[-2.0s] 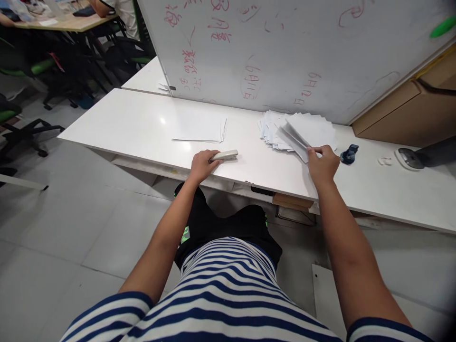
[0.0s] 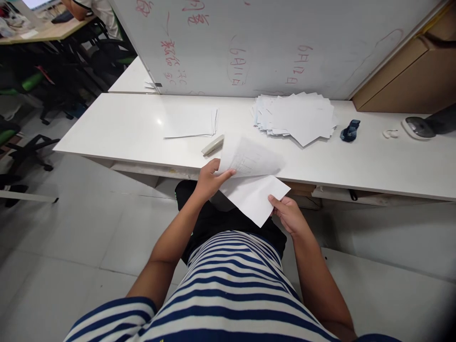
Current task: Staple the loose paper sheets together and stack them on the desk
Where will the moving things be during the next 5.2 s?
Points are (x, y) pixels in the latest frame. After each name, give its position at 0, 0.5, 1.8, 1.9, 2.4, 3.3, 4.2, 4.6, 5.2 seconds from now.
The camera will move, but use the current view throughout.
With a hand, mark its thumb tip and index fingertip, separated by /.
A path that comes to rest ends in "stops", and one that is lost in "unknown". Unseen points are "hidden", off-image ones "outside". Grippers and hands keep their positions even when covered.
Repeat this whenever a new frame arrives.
set of white paper sheets: (252, 181) (257, 181) (257, 181) (257, 182) (251, 180) (247, 177) (247, 178) (247, 179) (265, 189)
left hand: (234, 170)/(227, 170) (237, 171)/(231, 184) (216, 150)/(217, 135) (212, 149)/(220, 133) (214, 147)/(224, 140) (211, 155)/(226, 146) (213, 157)/(228, 147) (212, 156)/(228, 147) (214, 147)/(210, 140)
right hand: (269, 195)/(268, 201) (275, 190)/(268, 193) (276, 193)/(276, 188) (277, 193)/(278, 187) (271, 190)/(271, 184) (265, 187)/(266, 182) (265, 188)/(265, 183) (265, 188)/(264, 184) (288, 194)/(289, 188)

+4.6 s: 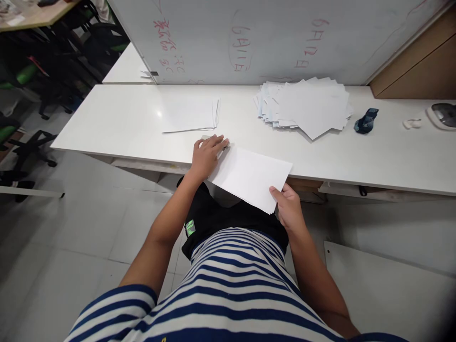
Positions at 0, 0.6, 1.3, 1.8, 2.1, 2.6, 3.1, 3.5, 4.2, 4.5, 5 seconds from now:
set of white paper sheets: (251, 176) (270, 187) (266, 185) (219, 131) (194, 109) (190, 112) stops
set of white paper sheets: (317, 110) (317, 110) (317, 110) (317, 110) (317, 110) (317, 111) (314, 110) (272, 160) (274, 164) (275, 167) (277, 175)
left hand: (213, 152)/(230, 142) (215, 142)/(210, 134) (215, 142)/(210, 135) (214, 147)/(211, 137) (216, 143)/(211, 137) (215, 143)/(210, 136) (215, 142)/(210, 136) (210, 141)/(207, 134) (264, 184)/(264, 162) (272, 192)/(269, 172) (275, 187)/(273, 186)
right hand: (270, 186)/(269, 181) (295, 193)/(296, 186) (290, 191)/(291, 184) (250, 134)/(254, 132) (212, 107)/(215, 110) (278, 122)/(283, 106) (315, 131)/(314, 124) (298, 174)/(287, 158) (294, 189)/(286, 189) (286, 194)/(284, 202) (282, 195)/(283, 207)

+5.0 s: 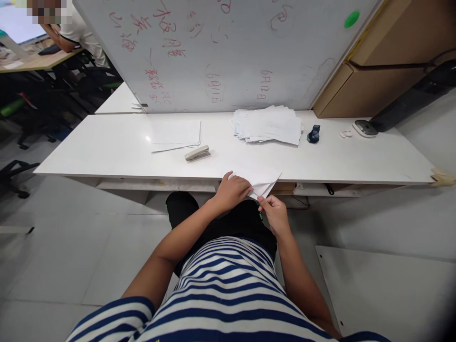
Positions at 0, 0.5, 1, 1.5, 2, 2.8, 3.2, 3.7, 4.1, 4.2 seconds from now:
set of white paper sheets: (255, 181) (254, 176) (244, 171) (253, 183) (242, 188) (244, 192) (245, 193) (251, 192) (243, 189) (239, 186)
left hand: (251, 189)/(251, 190) (239, 172)/(239, 179) (212, 158)/(217, 159) (238, 173)/(238, 174) (252, 212)/(258, 194) (247, 208)/(259, 199) (249, 208)/(260, 202) (218, 155)/(210, 141) (203, 146)/(207, 151) (204, 146)/(208, 151)
right hand: (258, 196)/(261, 207) (263, 201)/(264, 213) (266, 205)/(267, 214) (261, 201)/(263, 213) (263, 204)/(261, 214) (259, 199)/(254, 197) (260, 197)/(256, 195) (264, 198)/(262, 195) (258, 192)/(257, 191) (254, 189)/(253, 189)

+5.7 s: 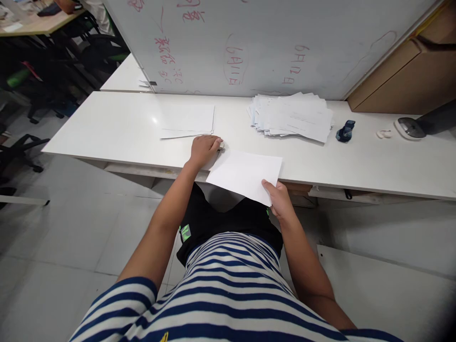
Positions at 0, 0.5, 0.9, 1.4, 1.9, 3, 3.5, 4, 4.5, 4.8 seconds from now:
set of white paper sheets: (245, 175) (246, 176) (246, 176) (247, 174) (247, 175) (249, 177) (263, 187) stops
right hand: (261, 179)/(260, 180) (261, 181)/(260, 181) (261, 180)/(260, 180) (263, 179)/(262, 179) (262, 180)/(262, 180) (266, 183)/(264, 182) (282, 192)/(280, 189) (281, 192)/(280, 189) stops

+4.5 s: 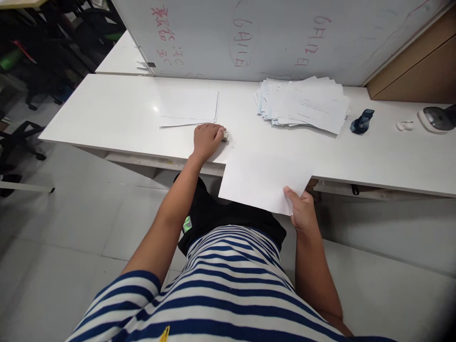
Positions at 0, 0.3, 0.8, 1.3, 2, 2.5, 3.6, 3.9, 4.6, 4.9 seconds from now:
beige stapler: (221, 134) (221, 135) hidden hidden (220, 135) (221, 140) (210, 135) stops
set of white paper sheets: (266, 181) (264, 180) (252, 141) (189, 105) stops
set of white printed paper sheets: (313, 105) (313, 105) (313, 105) (313, 105) (307, 101) (304, 108) (265, 159) (263, 167) (244, 157) (253, 169)
left hand: (222, 127)/(226, 133) (222, 127)/(227, 133) (223, 132)/(224, 133) (223, 130)/(225, 136) (220, 130)/(223, 133) (219, 134)/(222, 137) (245, 175)/(252, 174) (247, 181)/(245, 179) (225, 159)/(219, 154) (227, 162)/(220, 175)
right hand: (285, 187)/(283, 183) (283, 186)/(282, 182) (273, 149)/(273, 148) (203, 107)/(211, 99) (307, 128)/(309, 118) (303, 131)/(299, 131) (311, 185)/(291, 181) (304, 178)/(279, 180) (272, 191)/(270, 191) (269, 193)/(266, 192)

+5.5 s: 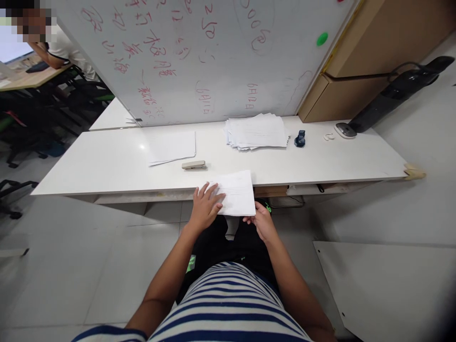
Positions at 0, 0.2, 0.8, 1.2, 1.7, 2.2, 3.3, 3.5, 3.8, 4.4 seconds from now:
set of white printed paper sheets: (228, 194) (225, 197) (235, 159) (236, 164) (237, 171) (240, 183) (226, 185) stops
left hand: (221, 202)/(221, 195) (205, 194)/(194, 186) (216, 172)/(210, 173) (222, 169)/(222, 170) (219, 173)/(220, 176) (210, 167)/(203, 155) (200, 164)/(204, 162) stops
right hand: (248, 209)/(245, 205) (247, 211)/(244, 205) (246, 170)/(248, 160) (248, 168)/(251, 164) (247, 175)/(249, 172) (253, 190)/(254, 188) (238, 189)/(239, 186) stops

